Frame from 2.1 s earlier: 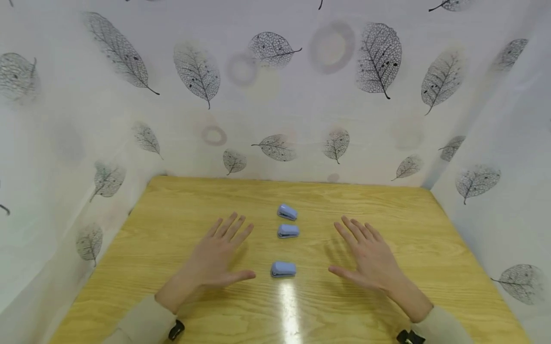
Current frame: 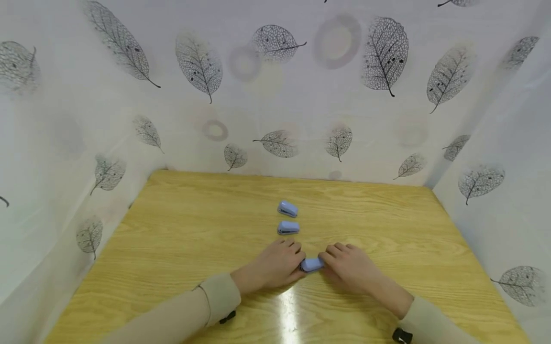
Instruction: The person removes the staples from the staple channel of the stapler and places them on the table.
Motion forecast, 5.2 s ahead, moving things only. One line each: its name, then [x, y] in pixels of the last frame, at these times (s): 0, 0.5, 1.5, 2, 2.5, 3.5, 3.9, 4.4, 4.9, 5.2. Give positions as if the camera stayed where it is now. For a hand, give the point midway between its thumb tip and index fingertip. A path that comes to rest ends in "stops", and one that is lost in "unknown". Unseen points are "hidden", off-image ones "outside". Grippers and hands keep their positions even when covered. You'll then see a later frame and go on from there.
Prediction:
small blue stapler: [312, 265] [330, 258] [347, 244] [347, 244] [346, 244] [347, 244] [351, 243] [356, 238] [359, 233] [359, 233]
left hand: [302, 269] [321, 261] [339, 246] [340, 246] [339, 247] [340, 249] [340, 247] [343, 244] stops
right hand: [320, 266] [338, 258] [351, 244] [346, 245] [346, 245] [348, 243] [357, 237] [367, 231] [369, 225] [369, 224]

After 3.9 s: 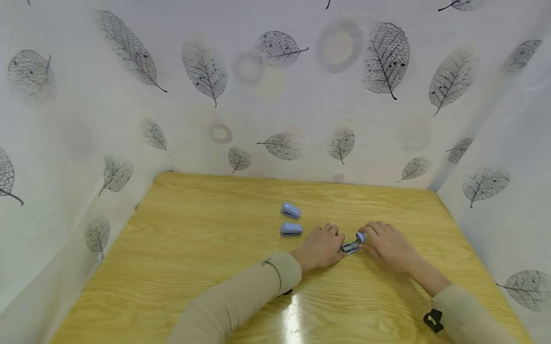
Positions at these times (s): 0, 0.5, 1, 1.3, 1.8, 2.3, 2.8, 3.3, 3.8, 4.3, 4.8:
small blue stapler: [354, 245] [358, 240] [361, 235] stops
strip of silver staples: hidden hidden hidden hidden hidden hidden hidden hidden hidden [366, 241] [369, 256]
right hand: [359, 239] [370, 233] [372, 228] [372, 227] [369, 228] [364, 233] [358, 239] [355, 241] [354, 241] [370, 239] [371, 254]

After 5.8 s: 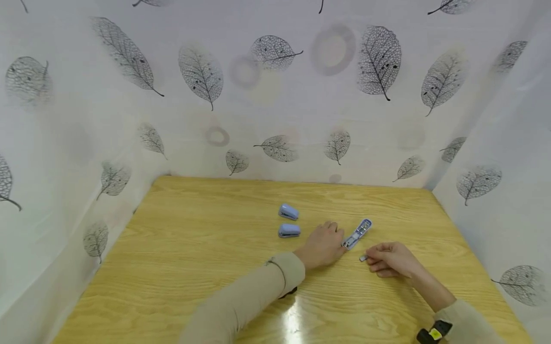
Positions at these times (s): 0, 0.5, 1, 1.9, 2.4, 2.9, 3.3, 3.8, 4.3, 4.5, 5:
small blue stapler: [289, 230] [289, 230] [289, 230] [286, 230] [262, 234] [248, 235] stops
left hand: [343, 246] [321, 244] [284, 229] [278, 233] [254, 238] [241, 243] [241, 245] stops
right hand: [366, 254] [354, 242] [319, 238] [293, 232] [270, 234] [254, 234] [247, 236] [247, 238] [246, 237] [246, 236] [249, 229]

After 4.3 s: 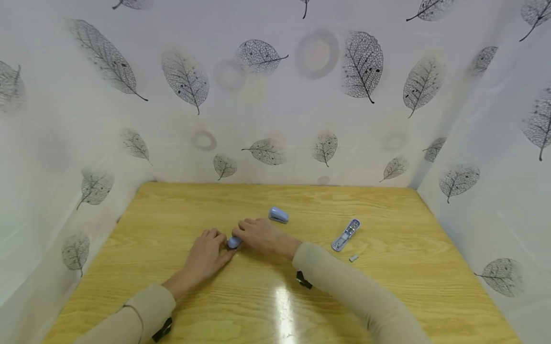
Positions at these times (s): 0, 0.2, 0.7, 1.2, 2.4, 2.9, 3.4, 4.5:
small blue stapler: [235, 242] [235, 241] [237, 238] [239, 236] [240, 235] stops
right hand: [236, 242] [235, 241] [238, 234] [242, 228] [246, 223] [241, 232] [236, 239] [236, 239]

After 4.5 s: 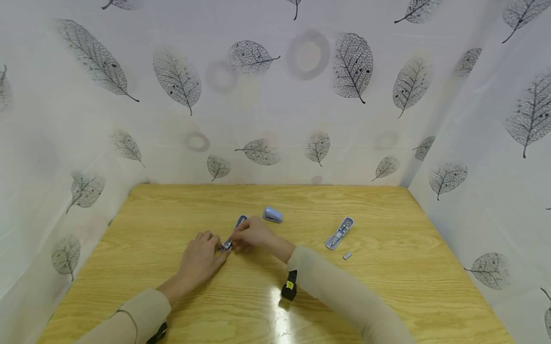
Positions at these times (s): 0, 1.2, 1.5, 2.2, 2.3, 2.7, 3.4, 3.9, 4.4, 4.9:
small blue stapler: [273, 215] [273, 215] [273, 215] [273, 215] [272, 215] [273, 214] [277, 219] [289, 231] [290, 238] [288, 242]
strip of silver staples: [229, 243] [226, 278] [227, 277] [227, 277] [227, 277] [227, 277] [227, 277] [227, 277] [227, 277] hidden
left hand: [223, 253] [223, 253] [223, 253] [223, 253] [223, 253] [224, 253] [223, 253] [223, 253] [228, 247] [259, 248]
right hand: [231, 239] [228, 275] [239, 257] [272, 220] [273, 218] [274, 214] [278, 220] [290, 231] [292, 238] [289, 241]

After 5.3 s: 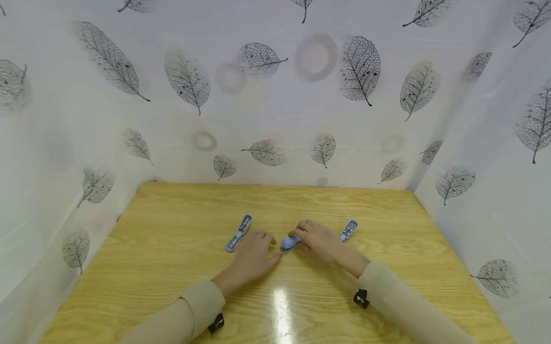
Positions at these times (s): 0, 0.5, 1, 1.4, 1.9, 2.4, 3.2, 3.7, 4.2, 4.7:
right hand: [292, 241] [291, 243] [290, 244] [289, 243] [293, 238] [297, 234] [303, 228] [301, 227] [305, 226] [297, 234]

